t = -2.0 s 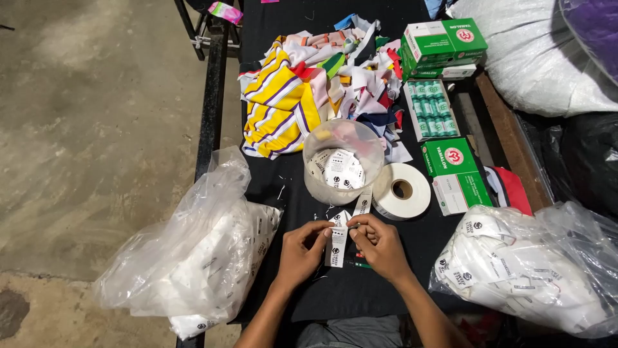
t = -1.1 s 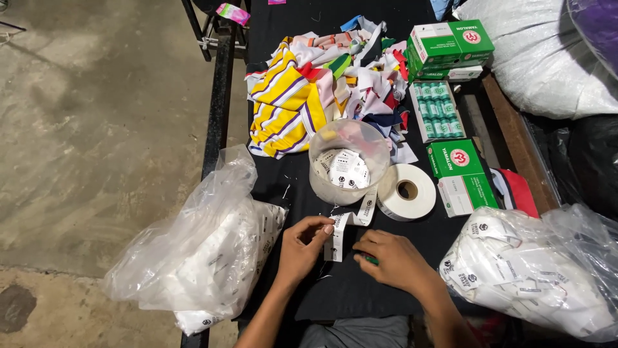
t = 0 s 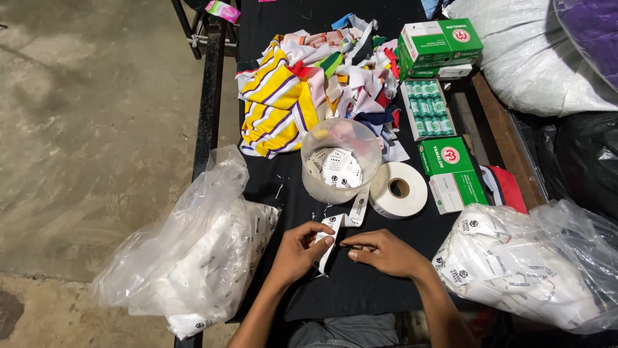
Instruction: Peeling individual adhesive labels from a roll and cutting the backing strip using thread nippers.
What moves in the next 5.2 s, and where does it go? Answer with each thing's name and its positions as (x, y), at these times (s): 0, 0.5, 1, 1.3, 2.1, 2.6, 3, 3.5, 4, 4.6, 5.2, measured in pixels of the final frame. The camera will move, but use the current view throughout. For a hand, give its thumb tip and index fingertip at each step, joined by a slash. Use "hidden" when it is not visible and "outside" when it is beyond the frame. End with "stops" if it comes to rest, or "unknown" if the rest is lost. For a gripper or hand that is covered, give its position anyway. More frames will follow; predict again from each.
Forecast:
left hand: (333, 243)/(333, 236) (333, 243)/(336, 236) (333, 244)/(336, 231) (337, 248)/(338, 232) (340, 250)/(342, 238) (337, 254)/(343, 238) (338, 253)/(343, 237) stops
right hand: (349, 250)/(336, 242) (351, 249)/(345, 248) (353, 247)/(345, 247) (353, 247)/(345, 246) (351, 249)/(342, 246) (350, 246)/(342, 248) (351, 245)/(341, 247) (351, 245)/(343, 247) (350, 249)/(343, 245) (350, 250)/(344, 247) (349, 251)/(346, 253)

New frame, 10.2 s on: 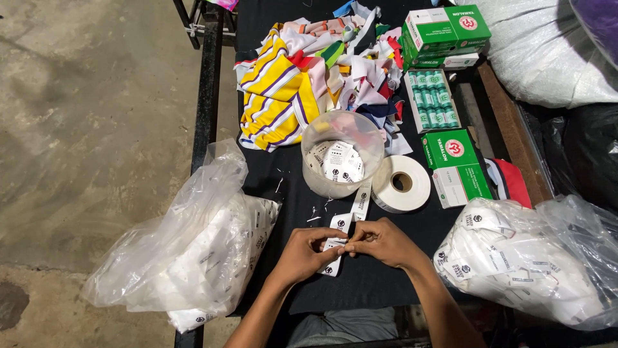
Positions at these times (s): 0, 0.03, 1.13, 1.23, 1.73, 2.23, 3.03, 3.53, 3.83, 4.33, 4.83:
red and green thread nippers: (355, 243) (355, 243) (352, 241) (352, 241) (352, 241) (352, 239) (354, 243) (369, 244) stops
printed white label strip: (338, 233) (338, 232) (338, 232) (338, 232) (337, 232) (338, 232) (338, 225) (335, 230) (334, 228) (354, 214) (340, 219)
single white printed label: hidden hidden hidden hidden hidden hidden hidden hidden hidden (338, 239) (364, 150)
left hand: (345, 249)/(347, 238) (345, 249)/(347, 238) (343, 251)/(348, 236) (343, 251)/(349, 236) (343, 250)/(348, 235) (344, 249)/(349, 234) (342, 254)/(350, 229) (339, 249)/(338, 218) (335, 242)/(331, 214) (325, 222)/(324, 209) (321, 223)/(322, 208)
right hand: (344, 249)/(350, 251) (344, 249)/(350, 251) (343, 246)/(344, 245) (342, 246)/(343, 245) (341, 248)/(341, 247) (343, 247)/(342, 245) (347, 254)/(351, 250) (356, 248)/(352, 235) (355, 250)/(352, 241) (337, 240)/(340, 239) (362, 160)/(377, 151)

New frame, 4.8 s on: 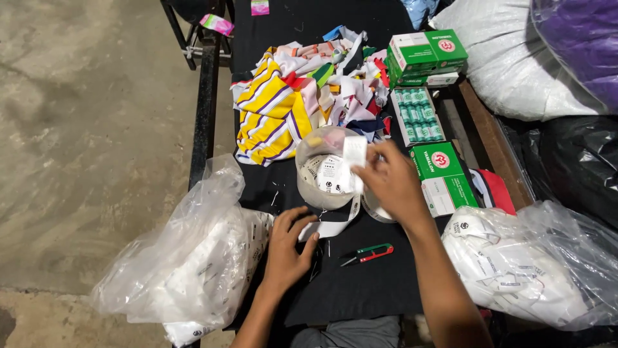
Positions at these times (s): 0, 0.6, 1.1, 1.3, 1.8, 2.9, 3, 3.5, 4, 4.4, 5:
white label roll: (382, 201) (382, 201) (382, 201) (382, 201) (382, 201) (392, 190) stops
printed white label strip: (334, 228) (335, 227) (339, 232) (341, 226) (347, 228) (343, 242) (344, 241) (338, 240) stops
left hand: (316, 233)/(316, 218) (312, 236)/(314, 231) (324, 249)/(325, 246) (350, 272)/(339, 251) (339, 238)/(333, 221) (329, 271)/(332, 272) (328, 269)/(331, 269) (336, 260)/(338, 256) (325, 237)/(323, 234) (337, 243)/(339, 239) (337, 243)/(336, 240)
right hand: (353, 171)/(367, 163) (337, 159)/(323, 149) (348, 231)/(345, 239) (348, 229)/(348, 233) (350, 230)/(351, 236) (396, 210)/(403, 231) (378, 218)/(381, 233) (347, 237)/(342, 226) (343, 241)/(337, 225) (343, 242)/(336, 224) (361, 253)/(354, 246)

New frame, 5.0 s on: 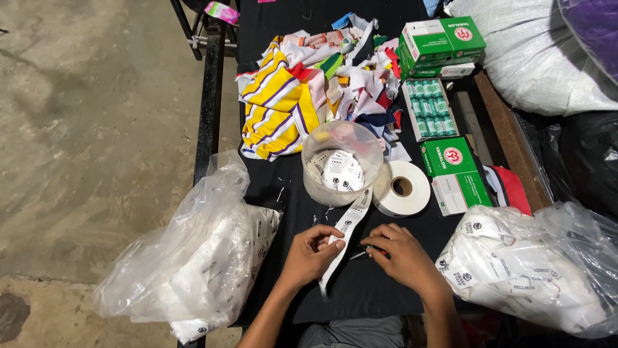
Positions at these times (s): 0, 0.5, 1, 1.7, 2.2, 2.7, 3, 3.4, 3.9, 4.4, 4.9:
red and green thread nippers: (369, 251) (382, 258) (376, 251) (366, 245) (364, 247) hidden hidden hidden hidden (363, 245) (367, 246)
printed white label strip: (343, 238) (344, 238) (341, 241) (340, 240) (341, 241) (343, 240) (343, 242) (345, 249) (335, 247) stops
left hand: (344, 242)/(343, 239) (344, 247)/(346, 241) (345, 244)/(346, 241) (350, 249)/(349, 237) (350, 251)/(352, 236) (345, 243)/(347, 239) (345, 250)/(349, 243) (344, 266)/(346, 268) (344, 253)/(342, 249) (342, 251)/(345, 236) (342, 248)/(343, 241)
right hand: (368, 252)/(361, 244) (369, 262)/(378, 259) (364, 258)/(374, 253) (358, 252)/(351, 245) (356, 254)/(353, 251) (372, 245)/(364, 240) (378, 218)/(383, 201) (393, 212)/(395, 201) (363, 236)/(360, 227) (359, 253)/(348, 246) (355, 256)/(351, 251)

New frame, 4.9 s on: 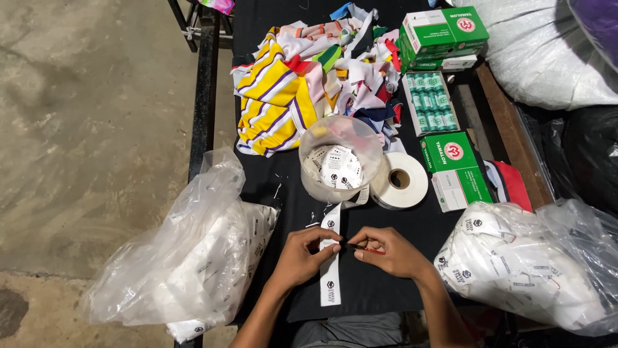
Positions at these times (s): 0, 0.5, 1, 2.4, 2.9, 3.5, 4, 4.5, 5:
left hand: (340, 247)/(341, 240) (341, 250)/(341, 243) (345, 257)/(346, 248) (344, 262)/(349, 251) stops

